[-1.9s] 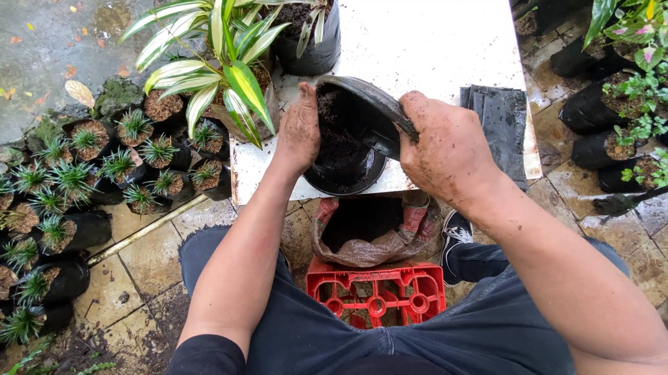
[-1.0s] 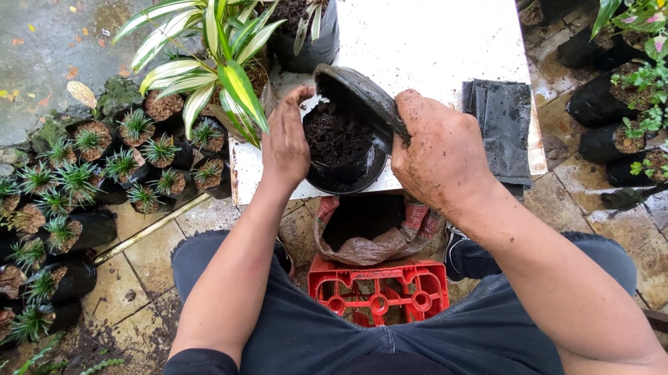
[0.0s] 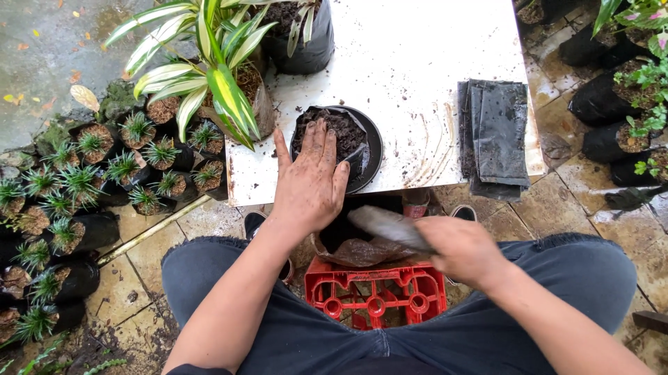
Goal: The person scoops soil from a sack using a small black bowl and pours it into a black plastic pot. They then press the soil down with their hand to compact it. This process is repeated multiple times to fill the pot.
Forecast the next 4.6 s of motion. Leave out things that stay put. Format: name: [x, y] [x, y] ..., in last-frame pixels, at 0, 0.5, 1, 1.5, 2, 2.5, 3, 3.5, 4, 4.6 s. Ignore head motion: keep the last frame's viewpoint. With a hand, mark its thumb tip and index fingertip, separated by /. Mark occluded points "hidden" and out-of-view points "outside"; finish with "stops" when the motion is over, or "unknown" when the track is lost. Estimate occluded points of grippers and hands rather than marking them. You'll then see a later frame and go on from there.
small shallow black plastic bowl: [390, 229] [362, 230] stops
left hand: [349, 163]/[333, 135] [342, 150]/[320, 125] [344, 144]/[329, 127] [350, 151]/[340, 130] [357, 153]/[349, 133] [354, 184]/[342, 169] [358, 172]/[350, 160] [368, 184]/[353, 153] [357, 190]/[339, 158] [351, 188]/[324, 159]
right hand: [425, 251]/[416, 228] [397, 240]/[383, 225] [393, 240]/[381, 228] [392, 241]/[381, 227] [391, 240]/[381, 228] [392, 242]/[383, 230] stops

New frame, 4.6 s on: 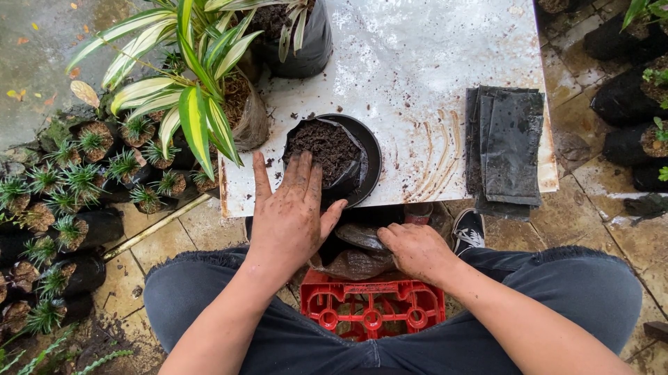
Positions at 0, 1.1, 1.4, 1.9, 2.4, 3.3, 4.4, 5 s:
left hand: [347, 199]/[319, 167] [373, 194]/[328, 149] [373, 183]/[328, 140] [381, 192]/[339, 145] [382, 195]/[354, 153] [362, 183]/[325, 145] [335, 199]/[316, 177] [326, 193]/[318, 182]

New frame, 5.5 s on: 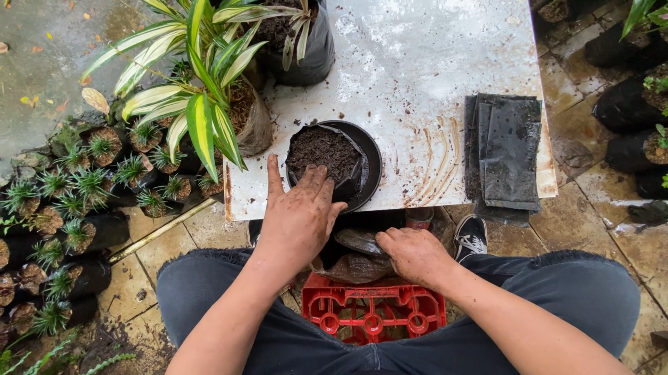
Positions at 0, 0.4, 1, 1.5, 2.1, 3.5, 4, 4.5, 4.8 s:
left hand: [348, 200]/[331, 183] [359, 198]/[342, 176] [380, 186]/[352, 151] [373, 178]/[343, 147] [364, 188]/[326, 149] [331, 291]/[324, 287] [334, 306]/[331, 297] stops
right hand: [393, 255]/[384, 241] [391, 254]/[383, 240] [390, 252]/[383, 241] [390, 252]/[382, 241] [391, 250]/[385, 241] [360, 220]/[357, 218] [343, 241]/[351, 245] [342, 226]/[349, 227] [344, 256]/[346, 255]

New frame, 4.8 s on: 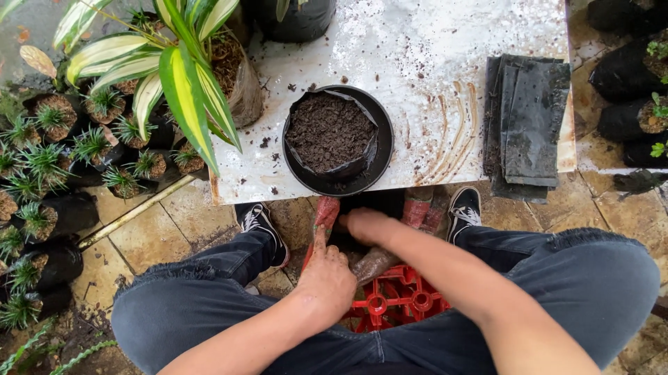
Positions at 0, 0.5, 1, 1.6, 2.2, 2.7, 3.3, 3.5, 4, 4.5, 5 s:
small shallow black plastic bowl: hidden hidden hidden hidden hidden [354, 220] [391, 208] [394, 208] [428, 240] [439, 106] [395, 51]
left hand: [344, 285]/[340, 276] [342, 285]/[339, 275] [343, 286]/[339, 280] [342, 289]/[336, 280] [343, 288]/[338, 280] [343, 286]/[337, 281] [345, 271]/[338, 271] [344, 274]/[340, 269] [363, 228]/[366, 238] [284, 50]/[315, 41] [274, 24]/[316, 30]
right hand: [345, 232]/[345, 231] [348, 205]/[353, 214] [343, 204]/[350, 204] [358, 197]/[357, 187] [351, 221]/[344, 217] [386, 229]/[358, 217] [406, 204]/[411, 196] [405, 203]/[410, 195] [427, 242]/[427, 225] [446, 107]/[455, 106] [434, 49]/[441, 30]

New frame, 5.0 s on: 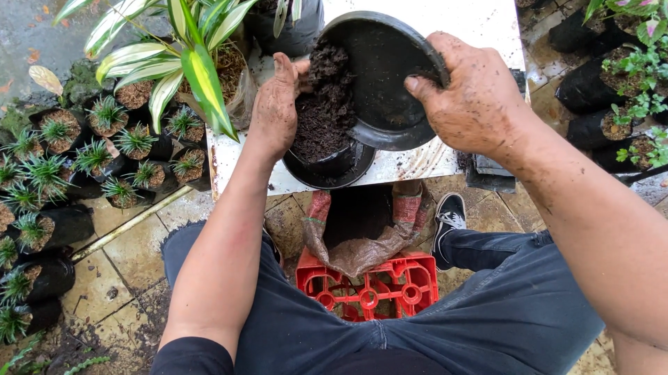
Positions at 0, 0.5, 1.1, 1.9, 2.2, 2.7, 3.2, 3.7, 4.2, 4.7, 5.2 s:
small shallow black plastic bowl: [380, 81] [369, 85] [359, 79] [330, 79] [371, 97] [384, 229] [363, 218] stops
left hand: [278, 60]/[311, 64] [284, 61]/[283, 95] [274, 65]/[307, 69] [276, 103]/[286, 80] [298, 127]/[299, 99] [342, 148]/[326, 113] [355, 151]/[344, 110] [361, 146]/[341, 113] [356, 134]/[334, 109] [358, 139]/[344, 117] [360, 160]/[347, 130]
right hand: [412, 80]/[417, 64] [402, 85]/[418, 78] [393, 87]/[401, 77] [387, 120]/[374, 90] [426, 131]/[427, 134] [428, 243]/[413, 224] [398, 229]/[382, 212] [395, 231]/[380, 215] stops

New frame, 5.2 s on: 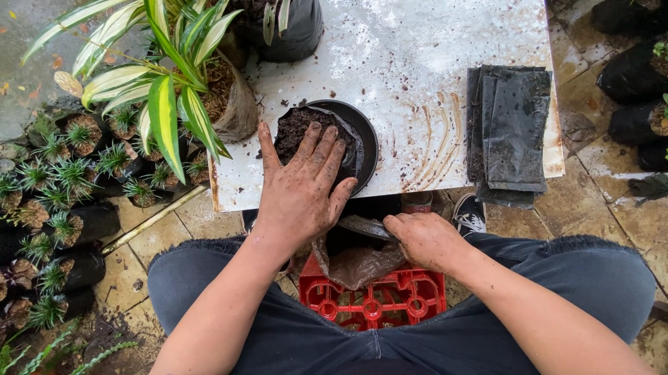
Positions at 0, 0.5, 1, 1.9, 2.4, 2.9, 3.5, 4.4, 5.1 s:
left hand: [356, 176]/[345, 142] [341, 177]/[314, 140] [337, 186]/[308, 152] [325, 182]/[317, 172] [335, 181]/[321, 169] [350, 189]/[332, 164] [354, 177]/[311, 138] [353, 151]/[319, 120] [364, 168]/[334, 128]

